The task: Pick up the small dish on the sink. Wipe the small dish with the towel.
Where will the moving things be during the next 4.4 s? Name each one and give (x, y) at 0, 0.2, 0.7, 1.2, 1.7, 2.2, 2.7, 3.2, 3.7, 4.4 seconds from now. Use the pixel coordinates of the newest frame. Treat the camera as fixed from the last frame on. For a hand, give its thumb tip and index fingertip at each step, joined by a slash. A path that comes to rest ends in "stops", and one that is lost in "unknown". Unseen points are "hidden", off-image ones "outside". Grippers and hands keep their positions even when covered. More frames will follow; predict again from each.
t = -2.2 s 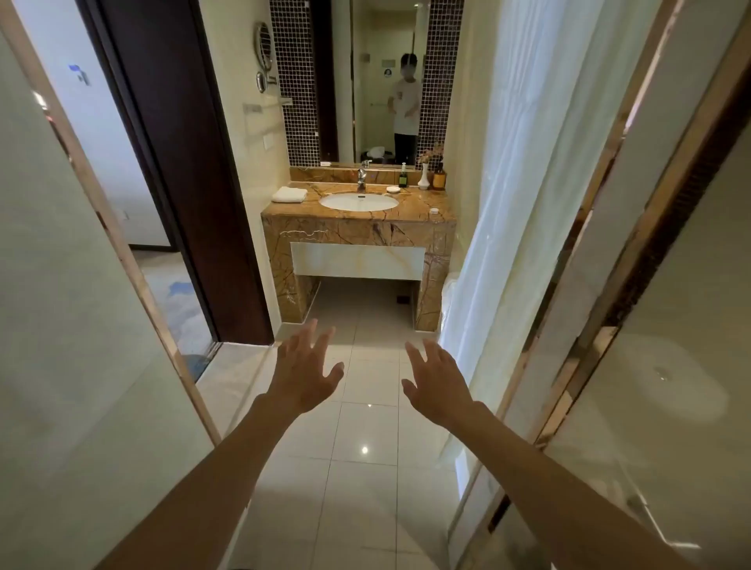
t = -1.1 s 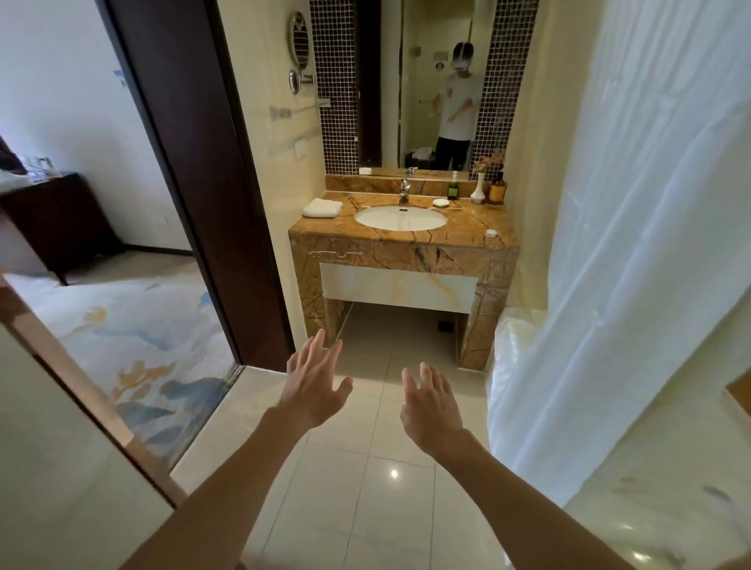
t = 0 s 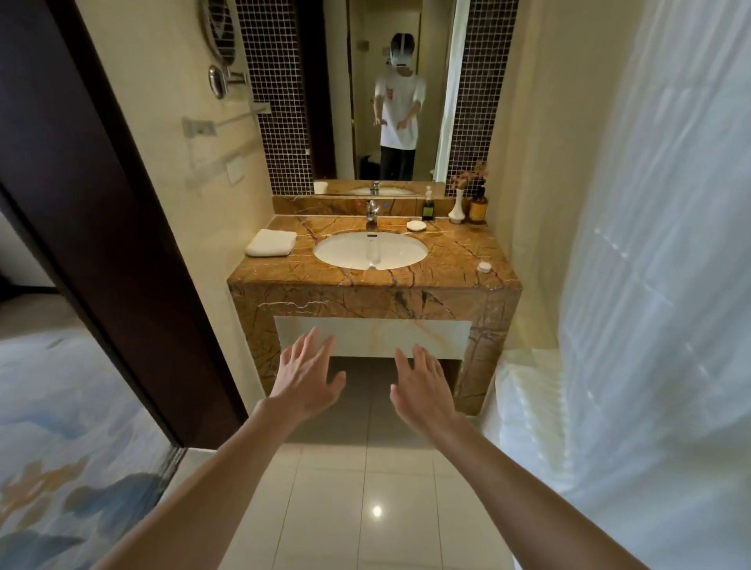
left hand: (345, 368)/(332, 330) (349, 337)/(337, 305) (342, 284)/(334, 258) (362, 257)/(357, 239) (399, 237)/(395, 222) (406, 234)/(403, 224) (404, 223)/(401, 216) (405, 223)/(403, 218) (407, 223)/(408, 226) (405, 233)/(408, 231)
right hand: (393, 381)/(400, 343) (392, 350)/(398, 318) (379, 296)/(383, 272) (390, 267)/(397, 248) (419, 246)/(423, 229) (427, 238)/(429, 225) (423, 225)/(424, 216) (423, 226)/(424, 220) stops

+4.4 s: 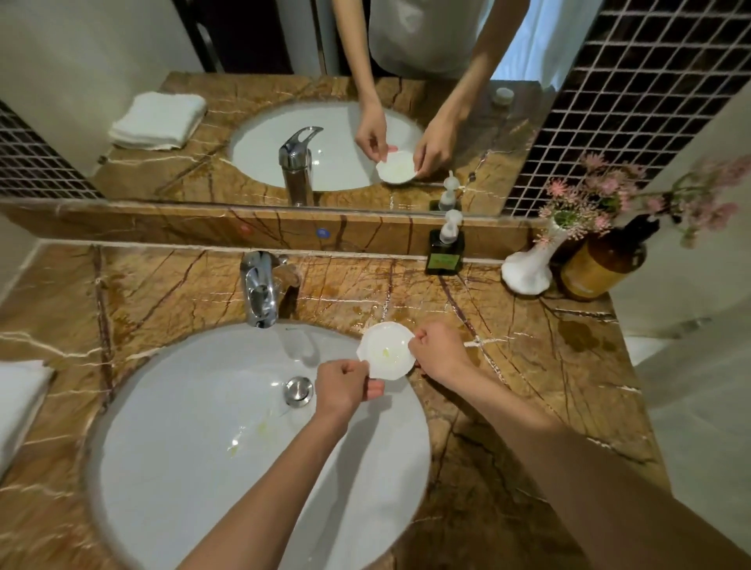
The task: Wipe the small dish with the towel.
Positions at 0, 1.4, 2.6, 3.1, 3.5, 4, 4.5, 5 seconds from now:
small white dish: (386, 350) (143, 440) (51, 396) (76, 383) (37, 386) (17, 390) (26, 401) (17, 410)
folded white towel: (18, 405) (18, 405) (18, 405) outside outside outside stops
left hand: (363, 366)/(368, 379) (135, 481)/(142, 477) outside outside outside/(19, 376) outside/(5, 385) outside/(15, 389) outside/(5, 419)
right hand: (420, 344)/(420, 353) (165, 448)/(175, 460) (68, 402)/(71, 401) (87, 384)/(93, 373) (49, 388)/(47, 404) (37, 398)/(12, 411) (25, 409)/(13, 410) (1, 386)/outside

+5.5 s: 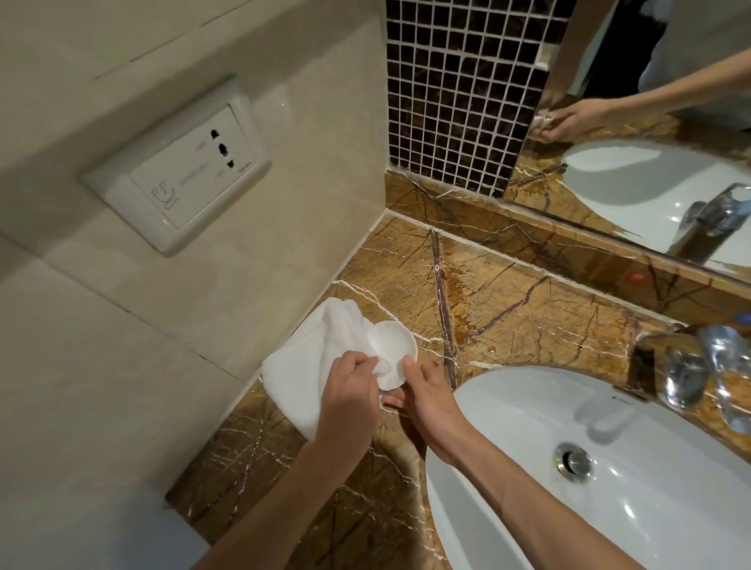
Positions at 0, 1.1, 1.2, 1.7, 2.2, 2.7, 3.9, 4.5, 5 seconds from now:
small white dish: (393, 351) (400, 349) (399, 354) (394, 375) (400, 371) (432, 345) (317, 386) (313, 398) (304, 389)
folded white towel: (315, 362) (321, 367) (321, 368) (324, 363) (325, 368) (337, 366) (333, 370) (346, 360) (351, 369)
left hand: (373, 385)/(373, 370) (394, 390)/(393, 371) (400, 393)/(393, 369) (367, 403)/(377, 386) (383, 411)/(388, 398) (378, 377)/(367, 362) (315, 381)/(324, 399) (309, 390)/(316, 384) (295, 383)/(307, 384)
right hand: (403, 357)/(395, 372) (395, 373)/(404, 377) (389, 380)/(400, 385) (402, 371)/(386, 377) (401, 378)/(393, 385) (451, 353)/(448, 352) (331, 349)/(319, 339) (342, 375)/(326, 366) (319, 426)/(310, 400)

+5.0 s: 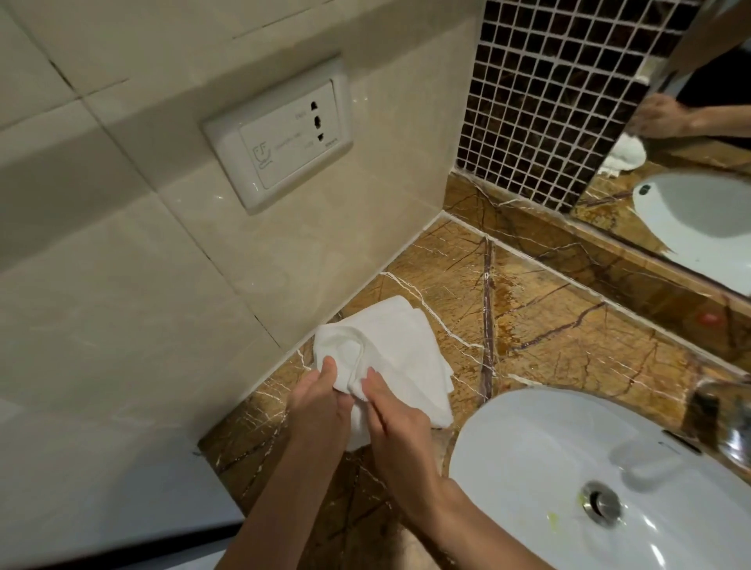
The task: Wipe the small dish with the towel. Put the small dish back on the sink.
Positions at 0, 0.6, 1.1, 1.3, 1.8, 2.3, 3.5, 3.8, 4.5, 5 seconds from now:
small white dish: (341, 367) (345, 377) (345, 372) (348, 371) (348, 370) (359, 358) (365, 377) (353, 377) (538, 409) outside
folded white towel: (391, 356) (398, 357) (401, 357) (399, 358) (397, 359) (393, 366) (394, 379) (378, 355) (354, 334) (354, 334)
left hand: (334, 359)/(344, 363) (339, 372)/(356, 382) (328, 346)/(349, 353) (320, 343)/(355, 352) (340, 369)/(357, 362) (348, 364)/(367, 369) (342, 391)/(339, 371) (337, 392)/(330, 371) (477, 392)/(486, 372) (721, 560)/(748, 550)
right hand: (353, 404)/(347, 378) (363, 366)/(347, 345) (362, 373)/(345, 354) (371, 404)/(352, 377) (376, 354)/(362, 338) (395, 363)/(376, 353) (426, 362)/(432, 363) (411, 327)/(405, 327) (547, 414)/(538, 403) outside

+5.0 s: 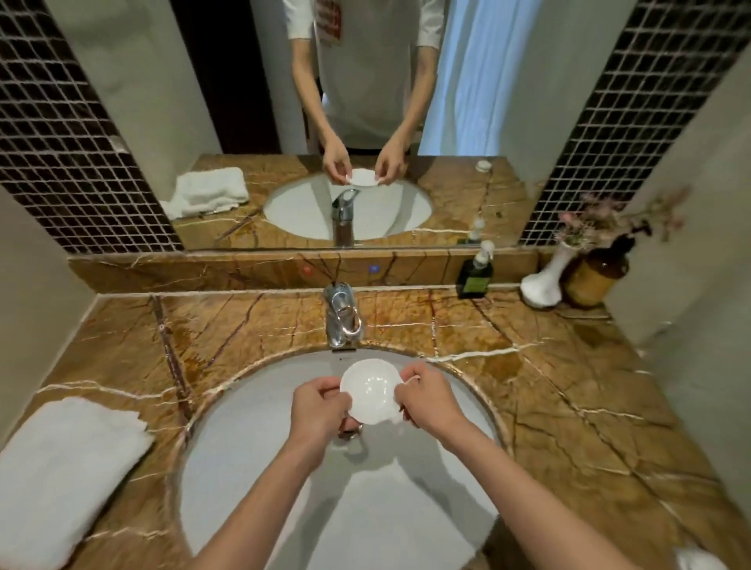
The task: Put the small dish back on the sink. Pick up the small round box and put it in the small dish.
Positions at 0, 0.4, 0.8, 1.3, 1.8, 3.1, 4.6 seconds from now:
small white dish: (372, 391) (456, 379) (450, 337) (440, 316) stops
left hand: (343, 406)/(351, 389) (441, 364)/(439, 371) (436, 349)/(436, 351) (435, 329)/(432, 334) (433, 322)/(431, 334) (619, 496)/(591, 446) outside/(719, 553)
right hand: (402, 392)/(399, 386) (481, 360)/(464, 357) (472, 342)/(469, 348) (458, 313)/(460, 307) (457, 308)/(459, 299) (664, 495)/(654, 442) outside

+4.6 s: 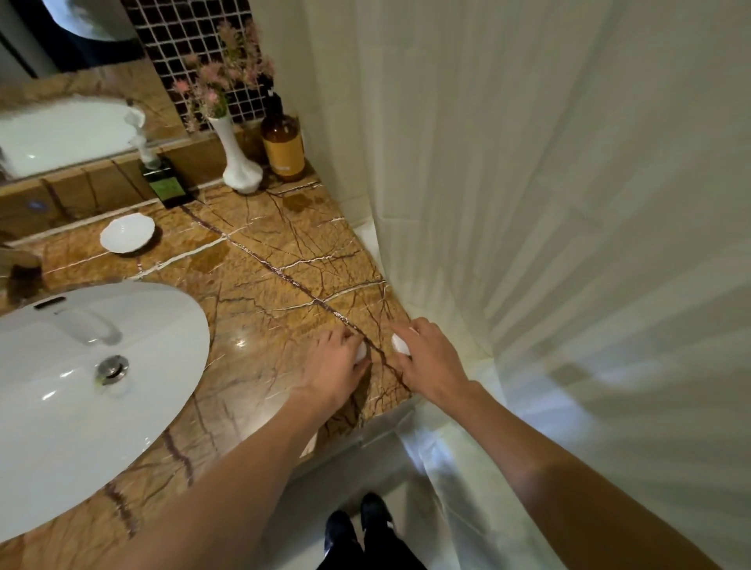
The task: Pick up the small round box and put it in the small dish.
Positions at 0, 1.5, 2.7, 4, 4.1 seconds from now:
small round white box: (401, 343) (217, 301) (126, 234) (139, 230) (139, 230)
small round white box: (359, 351) (144, 308) (99, 266) (127, 222) (128, 224)
left hand: (367, 356)/(361, 334) (150, 312)/(141, 299) (105, 268)/(93, 254) (140, 232)/(121, 215) (145, 234)/(126, 215)
right hand: (400, 351)/(387, 319) (213, 304)/(208, 289) (121, 237)/(115, 222) (172, 222)/(177, 195) (170, 223)/(174, 196)

